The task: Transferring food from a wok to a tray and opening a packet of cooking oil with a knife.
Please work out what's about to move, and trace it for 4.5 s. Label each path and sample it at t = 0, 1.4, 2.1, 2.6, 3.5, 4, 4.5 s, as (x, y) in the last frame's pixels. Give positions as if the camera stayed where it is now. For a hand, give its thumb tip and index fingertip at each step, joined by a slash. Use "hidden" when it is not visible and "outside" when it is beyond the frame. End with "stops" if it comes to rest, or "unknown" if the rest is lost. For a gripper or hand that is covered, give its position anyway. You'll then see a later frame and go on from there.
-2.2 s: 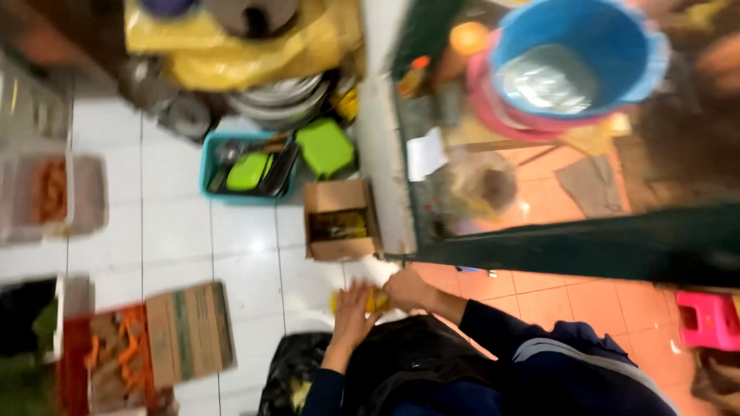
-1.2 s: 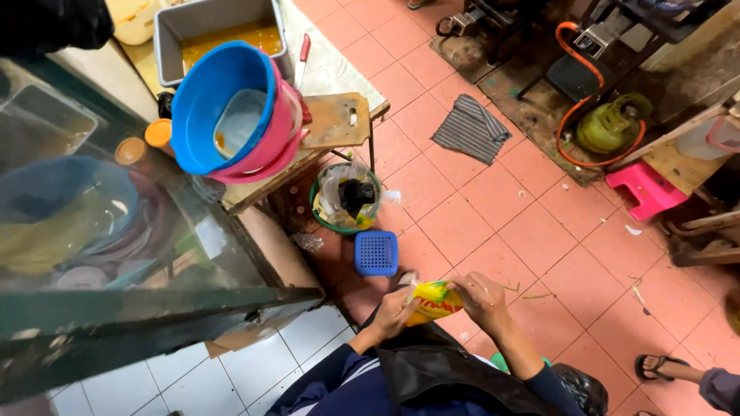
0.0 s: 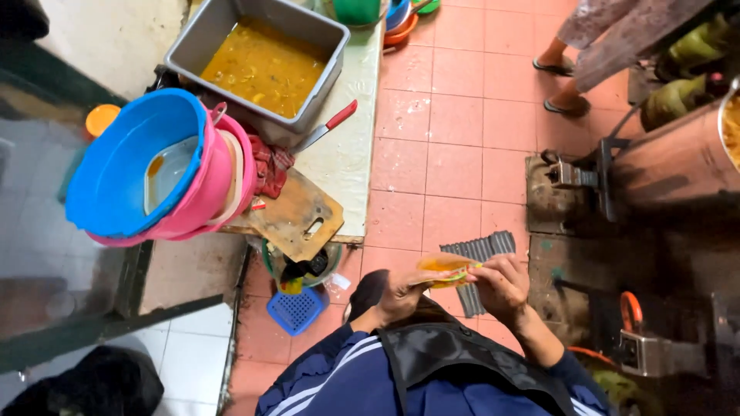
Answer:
yellow cooking oil pouch: (446, 272) (305, 167) (305, 158) (304, 158) (303, 157) (302, 160) (312, 158)
red-handled knife: (325, 127) (351, 117) (327, 140) (308, 154) (313, 160) (306, 173) (363, 190)
left hand: (424, 285)/(441, 277) (302, 146)/(297, 146) (310, 147)/(305, 144) (314, 145)/(307, 142) (315, 143)/(308, 139) (311, 145)/(307, 143) (295, 144)/(289, 141)
right hand: (468, 268)/(473, 267) (377, 105)/(364, 95) (374, 97)/(344, 97) (346, 111)/(314, 112) (358, 106)/(323, 109) (351, 119)/(322, 119) (383, 136)/(360, 144)

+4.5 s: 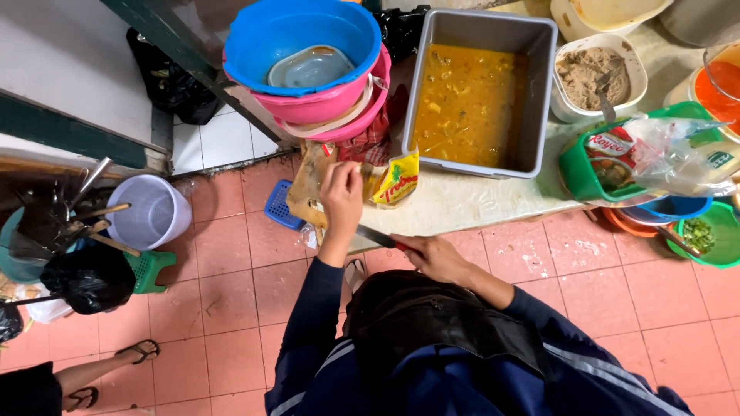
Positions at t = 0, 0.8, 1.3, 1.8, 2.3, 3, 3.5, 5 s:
yellow cooking oil pouch: (394, 181) (394, 181) (394, 181) (394, 181) (394, 181) (394, 181) (394, 181) (525, 300)
red-handled knife: (388, 240) (456, 186) stops
red checked cloth: (365, 143) (366, 142) (347, 131) (363, 120) (368, 123) (360, 130) stops
left hand: (356, 173)/(355, 167) (357, 161)/(359, 157) (342, 147)/(342, 143) (362, 138)/(368, 128) (363, 133)/(369, 129) (333, 149)/(347, 139) (312, 161)/(314, 143) (537, 270)/(556, 289)
right hand: (413, 253)/(397, 232) (405, 237)/(397, 225) (360, 131)/(369, 126) (366, 129)/(381, 116) (368, 133)/(381, 119) (359, 137)/(373, 124) (348, 249)/(344, 247) (648, 339)/(651, 340)

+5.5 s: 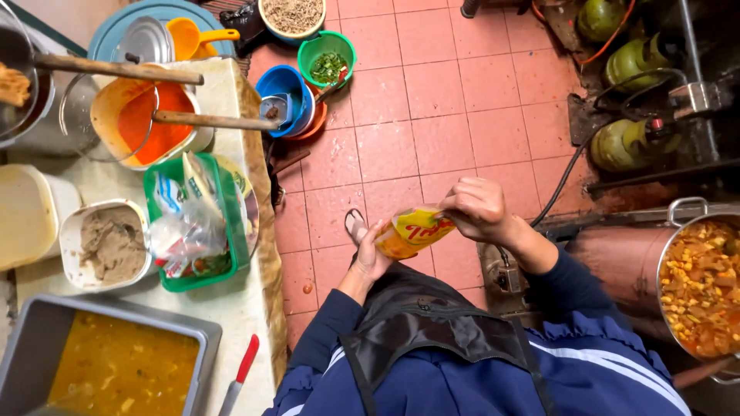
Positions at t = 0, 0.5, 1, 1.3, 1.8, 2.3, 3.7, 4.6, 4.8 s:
yellow cooking oil pouch: (413, 231) (400, 101) (380, 42) (401, 27) outside outside outside outside outside
left hand: (378, 219)/(401, 215) (370, 65)/(373, 56) outside outside outside outside outside outside outside
right hand: (440, 214)/(444, 209) (413, 45)/(409, 36) outside outside outside outside outside outside outside

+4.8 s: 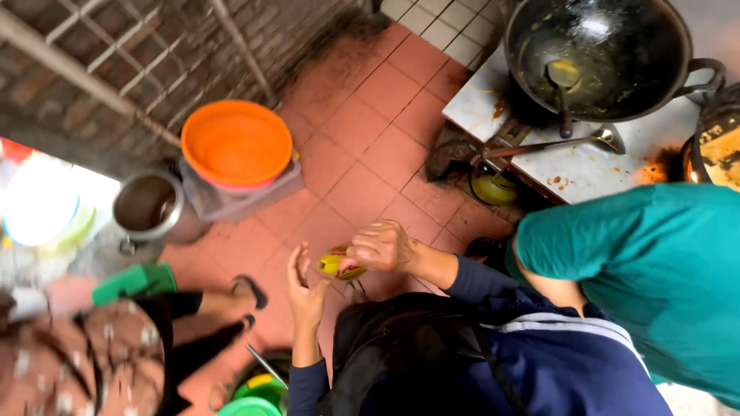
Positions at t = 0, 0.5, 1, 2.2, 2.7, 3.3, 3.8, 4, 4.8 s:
yellow cooking oil pouch: (342, 265) (399, 109) (483, 56) (496, 54) (490, 56) (488, 57) (498, 64) (497, 66) (480, 92)
left hand: (332, 277)/(303, 249) (388, 152)/(402, 125) (453, 90)/(467, 90) (482, 57)/(480, 80) (480, 53)/(481, 75) (478, 55)/(478, 75) (487, 63)/(485, 82) (486, 64)/(487, 83) (452, 105)/(474, 125)
right hand: (347, 268)/(361, 254) (406, 72)/(427, 73) (518, 2)/(527, 17) (552, 20)/(553, 34) (546, 31)/(546, 44) (543, 32)/(544, 45) (553, 35)/(556, 49) (553, 38)/(556, 50) (523, 69)/(515, 87)

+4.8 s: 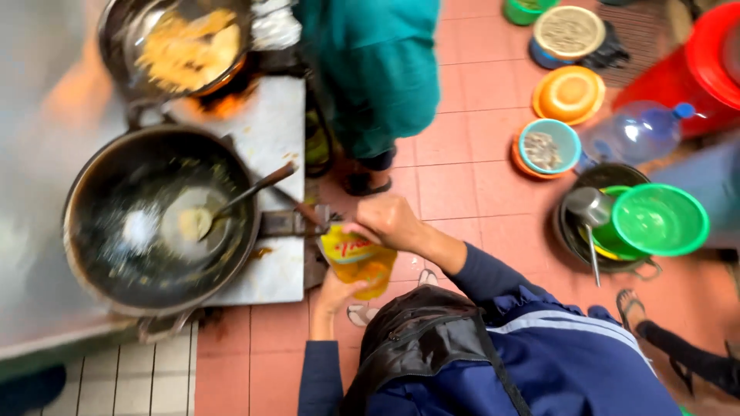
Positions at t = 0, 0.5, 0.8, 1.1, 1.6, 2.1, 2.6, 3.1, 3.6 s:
yellow cooking oil pouch: (357, 260) (535, 191) (615, 95) (656, 8) outside outside outside outside outside
left hand: (367, 282)/(360, 250) (505, 195)/(508, 178) (534, 69)/(550, 76) outside/(616, 2) (518, 6)/(511, 6) outside outside outside outside
right hand: (344, 230)/(367, 223) (559, 176)/(576, 178) (621, 85)/(631, 92) outside/(672, 6) outside outside outside outside outside

